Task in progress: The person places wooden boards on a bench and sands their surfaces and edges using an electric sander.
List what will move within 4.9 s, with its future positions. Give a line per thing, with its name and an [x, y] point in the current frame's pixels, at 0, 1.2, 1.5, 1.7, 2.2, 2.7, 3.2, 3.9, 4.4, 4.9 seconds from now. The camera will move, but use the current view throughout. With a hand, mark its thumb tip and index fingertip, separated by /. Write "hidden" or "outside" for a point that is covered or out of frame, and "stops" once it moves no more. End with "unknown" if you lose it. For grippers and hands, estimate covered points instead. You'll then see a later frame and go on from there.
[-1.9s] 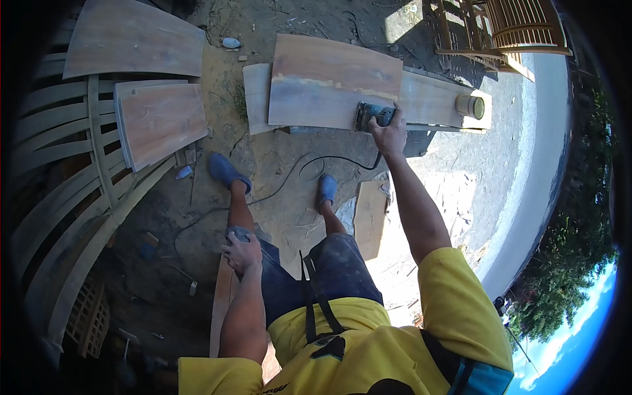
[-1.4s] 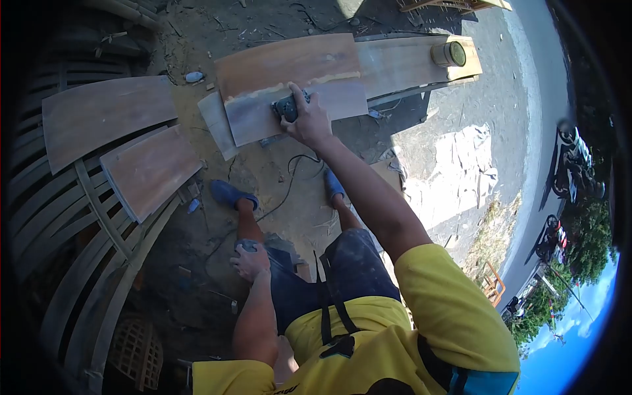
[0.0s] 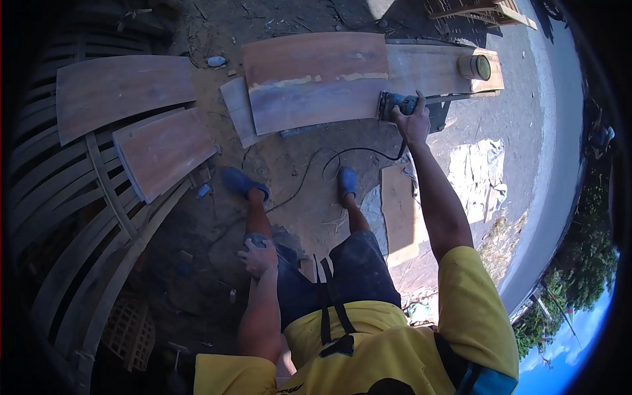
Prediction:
teal electric palm sander: [397, 106] [373, 103] [339, 98] [264, 111] [292, 98] [261, 117] [388, 90] [379, 96] [392, 98] [392, 81]
left hand: [264, 242]/[246, 241] [260, 244]/[244, 245] [261, 245]/[245, 246] [265, 245]/[247, 244] [265, 247]/[247, 247] [268, 247]/[251, 249] [263, 246]/[246, 246] [262, 211]/[246, 203] [320, 83]/[304, 63] [324, 83]/[304, 63]
right hand: [393, 106]/[416, 89] [370, 103]/[397, 86] [338, 98]/[366, 77] [259, 120]/[271, 83] [289, 99]/[306, 68] [258, 126]/[264, 87] [385, 91]/[411, 75] [369, 106]/[392, 81] [380, 108]/[404, 85] [385, 90]/[408, 70]

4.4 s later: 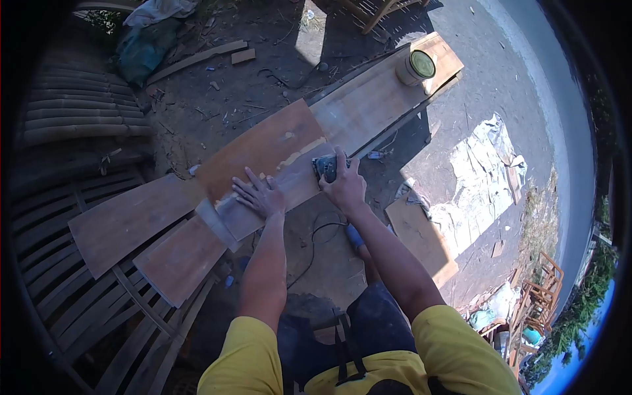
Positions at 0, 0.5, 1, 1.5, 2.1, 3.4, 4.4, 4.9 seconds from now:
teal electric palm sander: [328, 168] [320, 151] [302, 152] [243, 180] [245, 195] [276, 153] [217, 202] [210, 209]
left hand: [267, 178]/[245, 168] [269, 178]/[244, 168] [269, 178]/[244, 171] [251, 181]/[236, 167] [260, 193]/[241, 179] [283, 148]/[267, 147] [210, 191]/[201, 202] [203, 197]/[194, 206]
right hand: [321, 184]/[334, 148] [317, 164]/[332, 130] [300, 162]/[312, 128] [241, 187]/[239, 161] [377, 262]/[384, 257] [355, 106]/[362, 90] stops

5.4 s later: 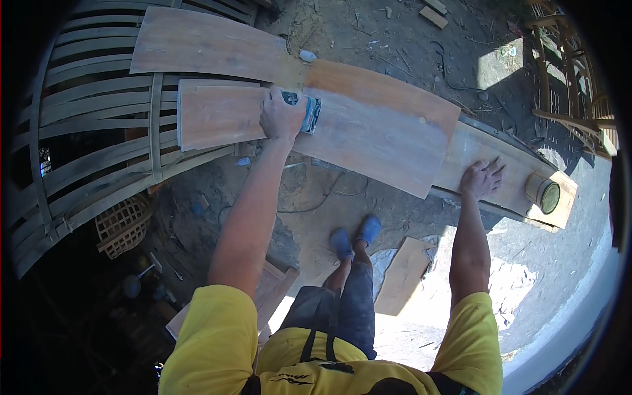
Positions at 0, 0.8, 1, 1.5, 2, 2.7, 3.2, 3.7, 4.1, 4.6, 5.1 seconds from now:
teal electric palm sander: [301, 111] [353, 120] [409, 136] [406, 129] [422, 142] [338, 116] [375, 119] [342, 112] [409, 140] [302, 113] [404, 138]
left hand: [306, 96]/[287, 93] [358, 116]/[345, 102] [421, 142]/[416, 122] [414, 136]/[407, 117] [440, 150]/[434, 129] [342, 107]/[324, 100] [390, 120]/[375, 103] [351, 109]/[332, 100] [431, 149]/[421, 128] [307, 101]/[288, 98] [423, 143]/[409, 123]

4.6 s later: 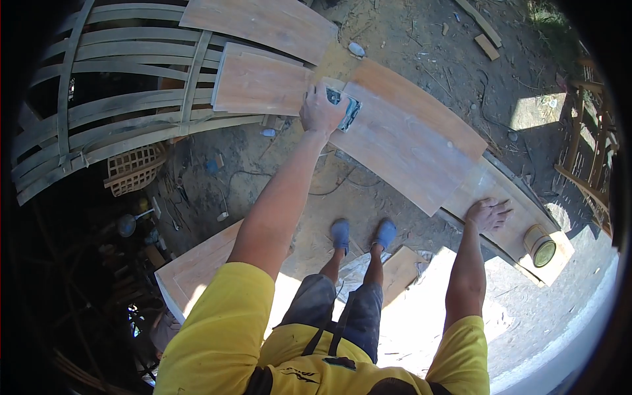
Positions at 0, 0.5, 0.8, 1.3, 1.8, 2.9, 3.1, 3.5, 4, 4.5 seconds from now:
teal electric palm sander: [341, 108] [428, 158] [359, 115] [446, 171] [430, 178] [425, 175] [369, 134] [368, 144] [360, 146] [436, 207]
left hand: [349, 98]/[332, 90] [443, 168]/[436, 147] [366, 107]/[351, 98] [454, 181]/[453, 162] [436, 192]/[435, 177] [439, 184]/[434, 166] [375, 133]/[361, 121] [374, 148]/[361, 136] [366, 147]/[354, 137] [444, 224]/[445, 208]

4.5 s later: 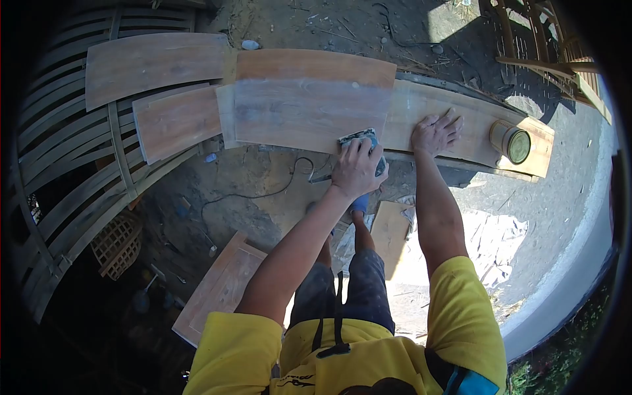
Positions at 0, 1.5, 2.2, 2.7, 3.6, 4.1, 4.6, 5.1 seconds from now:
teal electric palm sander: [363, 152] [343, 92] [251, 72] [349, 81] [310, 76] [233, 75] [229, 67] [384, 87]
left hand: [382, 165]/[373, 149] [260, 98]/[255, 87] [243, 102]/[229, 92] stops
right hand: [435, 115]/[455, 109] [338, 89]/[376, 82] [251, 90]/[258, 53] [341, 81]/[379, 67] [308, 84]/[319, 49] [236, 82]/[228, 54] [232, 86]/[224, 51] [373, 88]/[410, 76]

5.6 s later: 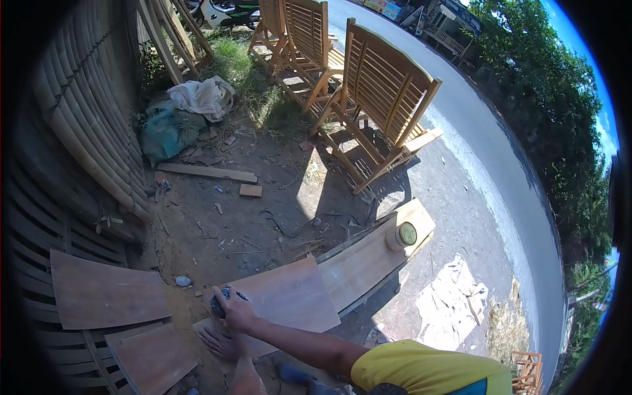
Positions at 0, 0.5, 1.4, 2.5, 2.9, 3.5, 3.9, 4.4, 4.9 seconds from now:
teal electric palm sander: [223, 301] [319, 274] [311, 277] [311, 266] [249, 289] [262, 269] [230, 276] [249, 277] [268, 275]
right hand: [225, 317]/[221, 284] [313, 277]/[330, 257] [306, 281]/[321, 256] [308, 266]/[325, 246] [251, 299]/[254, 267] [257, 276]/[270, 247] [227, 289]/[232, 257] [244, 285]/[258, 257] [263, 283]/[276, 254]

